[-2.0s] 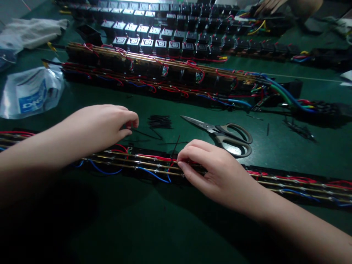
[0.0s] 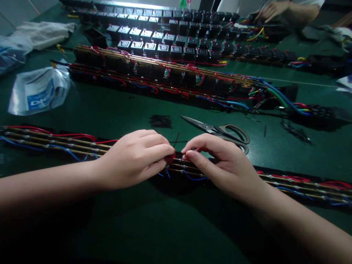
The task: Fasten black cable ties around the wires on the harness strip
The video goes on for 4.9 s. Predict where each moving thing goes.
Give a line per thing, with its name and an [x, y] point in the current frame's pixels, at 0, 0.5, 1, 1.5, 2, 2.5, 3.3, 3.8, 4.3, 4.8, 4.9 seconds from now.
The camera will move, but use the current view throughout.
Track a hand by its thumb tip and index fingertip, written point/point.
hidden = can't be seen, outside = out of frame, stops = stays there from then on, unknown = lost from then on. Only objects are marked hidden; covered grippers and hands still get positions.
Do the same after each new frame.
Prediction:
black cable tie: [179, 153] [188, 147] [180, 153] [174, 159] [171, 162] [173, 163] [171, 163] [171, 164] [171, 165] [169, 167] [169, 168]
left hand: [167, 156]/[171, 156] [169, 162]/[169, 156] [172, 169]/[167, 158] [159, 170]/[169, 170] [159, 172]/[171, 176] [161, 172]/[172, 178] [160, 174]/[166, 176] [160, 170]/[164, 175] [166, 172]/[167, 172] stops
right hand: [185, 152]/[182, 157] [196, 130]/[194, 139] [184, 144]/[183, 149] [181, 150]/[179, 155] [181, 152]/[180, 157] [180, 153]/[180, 158] [180, 156]/[181, 163] [179, 162]/[177, 167] [179, 162]/[173, 165] [177, 168]/[171, 169] [178, 169]/[171, 170]

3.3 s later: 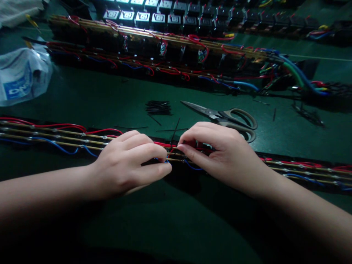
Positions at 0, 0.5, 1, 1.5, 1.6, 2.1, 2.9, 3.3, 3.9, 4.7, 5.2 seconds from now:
black cable tie: [172, 153] [171, 154] [171, 155] [169, 157] [169, 158] [169, 161] stops
left hand: [160, 165]/[167, 167] [160, 160]/[164, 166] [166, 163]/[167, 162] [168, 163]/[165, 163] [168, 163]/[165, 163] [169, 164]/[165, 163] [169, 163]/[165, 163] [169, 162]/[165, 163] [169, 162]/[165, 163] [169, 161]/[166, 162] [169, 164]/[166, 163]
right hand: [181, 144]/[182, 152] [180, 151]/[178, 157] [181, 151]/[174, 155] [179, 157]/[172, 159] [179, 158]/[171, 160] stops

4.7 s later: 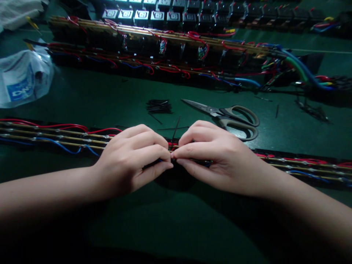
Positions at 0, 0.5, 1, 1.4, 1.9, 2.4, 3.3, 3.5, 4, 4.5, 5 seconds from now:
black cable tie: [172, 158] [172, 160] [172, 160] [173, 159] [174, 160] [173, 159] hidden hidden [170, 171] [167, 180] [166, 180]
left hand: [170, 159]/[167, 160] [170, 162]/[168, 162] [170, 162]/[168, 161] [170, 161]/[168, 162] [170, 162]/[168, 161] [170, 161]/[170, 156] [169, 159]/[172, 158] [169, 160]/[171, 160] [169, 162]/[172, 163] [169, 161]/[171, 163] [160, 155]/[173, 162]

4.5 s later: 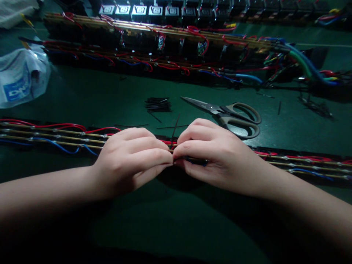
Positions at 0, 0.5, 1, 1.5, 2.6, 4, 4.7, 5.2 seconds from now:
black cable tie: [167, 180] [166, 180] [167, 176] [168, 177] [169, 176] [171, 160] stops
left hand: [168, 160]/[171, 162] [160, 154]/[173, 161] [155, 153]/[167, 159] [163, 165]/[171, 171] [164, 164]/[168, 172] [166, 164]/[171, 165] stops
right hand: [179, 157]/[172, 159] [179, 158]/[176, 160] [182, 147]/[178, 152] [180, 149]/[176, 156] [181, 149]/[176, 157] [180, 155]/[174, 159] stops

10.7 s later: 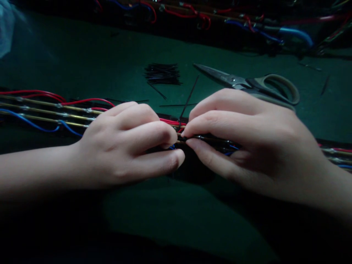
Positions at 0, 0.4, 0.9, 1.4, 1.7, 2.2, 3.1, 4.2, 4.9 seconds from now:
left hand: [170, 153]/[174, 154] [170, 154]/[175, 153] [171, 153]/[175, 153] [169, 155]/[175, 155] [166, 155]/[174, 156] [173, 152]/[172, 152] [175, 143]/[165, 149] [175, 143]/[167, 147] [180, 147]/[173, 142]
right hand: [191, 136]/[189, 147] [192, 135]/[188, 146] [191, 136]/[185, 143] [192, 136]/[185, 143] [192, 136]/[186, 144] [192, 139]/[184, 143] [190, 139]/[179, 144] [189, 139]/[178, 144] [187, 143]/[180, 146]

